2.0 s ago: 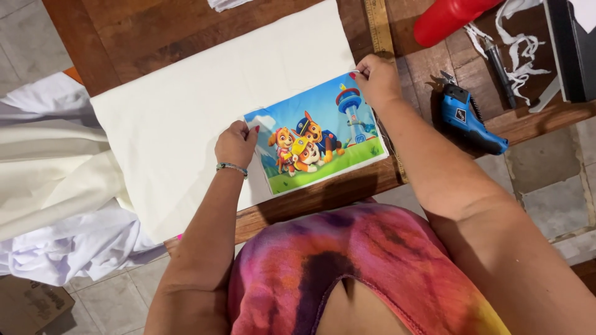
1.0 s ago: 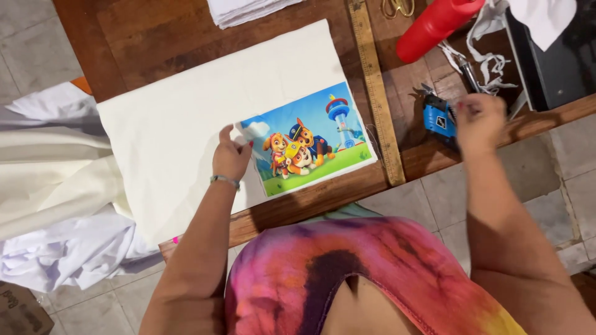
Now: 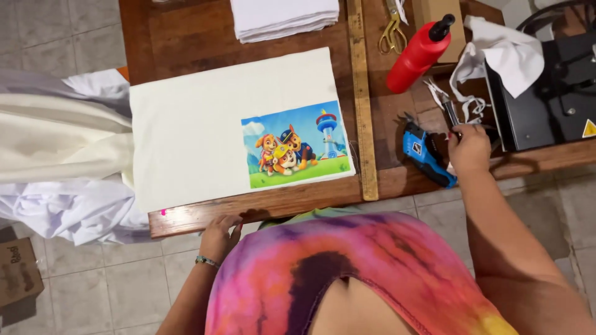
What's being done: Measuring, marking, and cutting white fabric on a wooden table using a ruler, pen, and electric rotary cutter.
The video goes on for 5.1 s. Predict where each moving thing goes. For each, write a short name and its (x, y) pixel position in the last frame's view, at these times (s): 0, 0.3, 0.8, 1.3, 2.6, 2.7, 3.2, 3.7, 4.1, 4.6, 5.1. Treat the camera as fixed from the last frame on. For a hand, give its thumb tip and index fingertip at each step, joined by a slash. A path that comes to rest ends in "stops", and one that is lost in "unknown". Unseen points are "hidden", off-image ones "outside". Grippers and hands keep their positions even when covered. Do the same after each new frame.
black marker pen: (452, 118) (446, 116) (401, 140) (249, 178) (248, 189) (247, 188) (246, 188) (243, 185) (242, 187) (242, 186) (247, 176)
left hand: (238, 226)/(241, 219) (244, 233)/(246, 227) (272, 221)/(255, 192) (263, 219)/(251, 189) (250, 207)/(249, 189) (250, 207)/(248, 189) (250, 208)/(249, 190) (250, 208)/(247, 190) (248, 210)/(249, 191) (247, 211)/(248, 192) (239, 194)/(250, 193)
right hand: (452, 135)/(455, 126) (448, 128)/(458, 120) (409, 140)/(402, 121) (254, 184)/(248, 177) (252, 193)/(245, 188) (251, 192)/(245, 186) (252, 193)/(244, 188) (248, 190)/(241, 185) (249, 191)/(239, 186) (248, 190)/(239, 186) (266, 170)/(261, 158)

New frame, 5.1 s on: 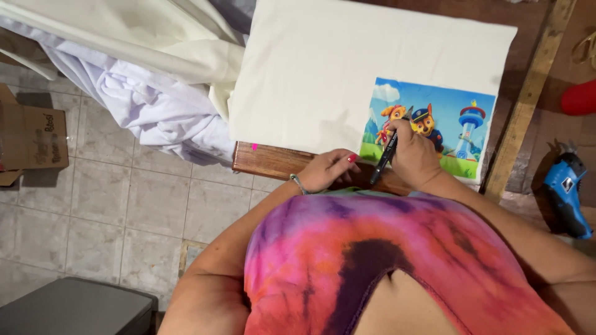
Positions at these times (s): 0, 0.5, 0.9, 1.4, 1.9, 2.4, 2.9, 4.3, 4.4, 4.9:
black marker pen: (389, 149) (414, 135) (425, 141) (408, 145) (383, 158) (396, 160) (480, 97) (381, 153) (373, 155) (374, 154)
small black marker cap: hidden hidden (362, 161) (368, 166) (355, 171) (338, 175) (321, 180) hidden hidden hidden
left hand: (355, 161)/(357, 163) (372, 174)/(373, 180) (373, 166)/(374, 159) (380, 168)/(375, 161) (364, 176)/(355, 171) (379, 183)/(374, 184) (332, 183)/(336, 178) (342, 178)/(344, 159) (340, 178)/(343, 160) (338, 174)/(344, 160)
right hand: (388, 146)/(389, 131) (402, 131)/(409, 121) (406, 137)/(402, 144) (386, 144)/(384, 154) (394, 173)/(376, 150) (372, 170)/(371, 171) (444, 110)/(444, 106) (361, 159)/(360, 151) (355, 161)/(354, 153) (355, 160)/(353, 153)

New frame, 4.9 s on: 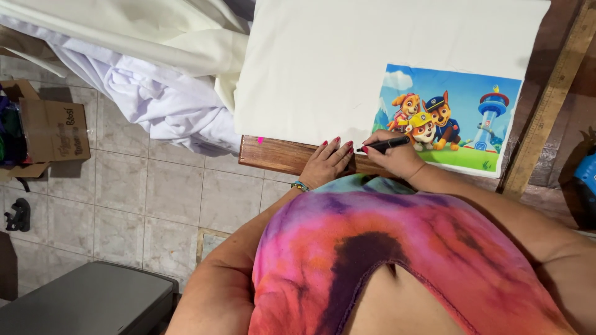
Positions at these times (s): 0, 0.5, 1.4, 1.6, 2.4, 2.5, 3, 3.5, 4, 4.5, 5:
cartoon puppy printed fabric panel: (444, 117) (444, 117) (434, 122) (434, 122) (444, 66) (448, 60) (458, 55) (458, 55) (458, 55) (458, 55) (458, 63)
black marker pen: (385, 144) (431, 127) (520, 94) (518, 94) (542, 34) (569, 27) outside outside outside outside (509, 126)
small black marker cap: hidden hidden (374, 68) (374, 70) (386, 11) hidden hidden hidden hidden hidden hidden
left hand: (347, 166)/(352, 151) (348, 168)/(352, 151) (383, 76)/(379, 69) (384, 75)/(378, 72) (395, 12)/(389, 6) (389, 15)/outside (400, 46)/(393, 17) (385, 16)/outside (388, 21)/outside (386, 21)/outside (458, 44)/(452, 41)
right hand: (363, 151)/(362, 144) (410, 125)/(404, 114) (508, 92)/(523, 71) (506, 94)/(518, 74) (530, 31)/(546, 13) (550, 23)/(569, 6) outside outside outside outside (497, 106)/(503, 91)

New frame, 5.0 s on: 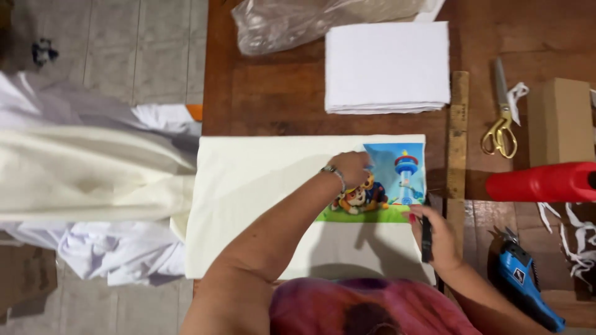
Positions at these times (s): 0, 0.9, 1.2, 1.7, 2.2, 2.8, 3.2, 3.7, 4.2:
cartoon puppy printed fabric panel: (371, 184) (371, 73) (371, 73) (371, 73) (371, 73) (371, 73) (371, 73) hidden hidden
black marker pen: (426, 234) (458, 257) (453, 240) outside outside outside outside (415, 280) (415, 281)
wooden ruler: (456, 167) (456, 167) (458, 189) (385, 196) (326, 333) (286, 206) (293, 201) (289, 210) (289, 207)
left hand: (367, 168)/(364, 163) (287, 254)/(295, 246) (278, 282)/(288, 274) (254, 285)/(292, 323) outside (284, 260)/(284, 249) (288, 255)/(279, 234) (290, 274)/(275, 245) (296, 315)/(275, 276)
right hand: (413, 216)/(413, 204) (448, 259)/(464, 240) (458, 250)/(471, 241) (447, 316)/(454, 319) outside outside outside (409, 277)/(418, 258) (408, 275)/(418, 261)

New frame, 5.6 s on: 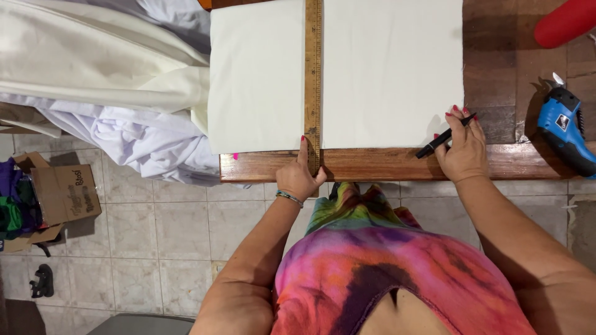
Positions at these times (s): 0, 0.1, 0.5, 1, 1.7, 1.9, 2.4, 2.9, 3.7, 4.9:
black marker pen: (443, 138) (443, 137) (443, 137) (443, 137) (443, 136) (442, 138) (443, 137) (443, 136) (376, 15) (344, 127)
left hand: (322, 171)/(302, 137) (323, 170)/(302, 136) (323, 168)/(304, 137) (325, 168)/(305, 136) (324, 168)/(305, 136) (324, 168)/(305, 137) (327, 169)/(305, 137) (309, 105)/(309, 85) (316, 100)/(319, 77) (316, 98)/(319, 74)
right hand: (435, 135)/(447, 116) (435, 135)/(447, 116) (443, 141)/(447, 116) (443, 141)/(447, 116) (443, 140)/(447, 116) (442, 139)/(447, 116) (443, 140)/(447, 117) (442, 138)/(447, 116) (356, 13)/(356, 8) (333, 128)/(332, 116)

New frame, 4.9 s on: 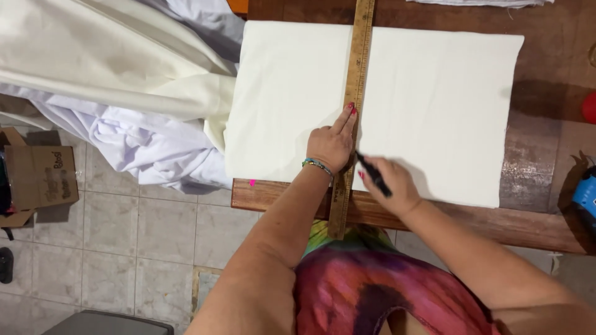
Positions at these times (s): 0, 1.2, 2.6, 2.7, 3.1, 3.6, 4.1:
black marker pen: (374, 175) (407, 16) outside (494, 330) (501, 268) (581, 224) (572, 224)
wooden ruler: (353, 104) (354, 90) (351, 112) stops
small black marker cap: hidden hidden (443, 312) (441, 308) (466, 284) (494, 256) (520, 230)
left hand: (347, 137)/(354, 113) (346, 132)/(353, 114) (451, 307)/(500, 252) (454, 302)/(501, 249) (484, 262)/(517, 198) outside/(576, 178) (579, 197)/(586, 200)
right hand: (363, 174)/(364, 161) (389, 23)/(388, 20) (477, 331)/(477, 310) (461, 319)/(463, 299) (462, 251)/(464, 235) (525, 214)/(513, 213) (544, 211)/(533, 212)

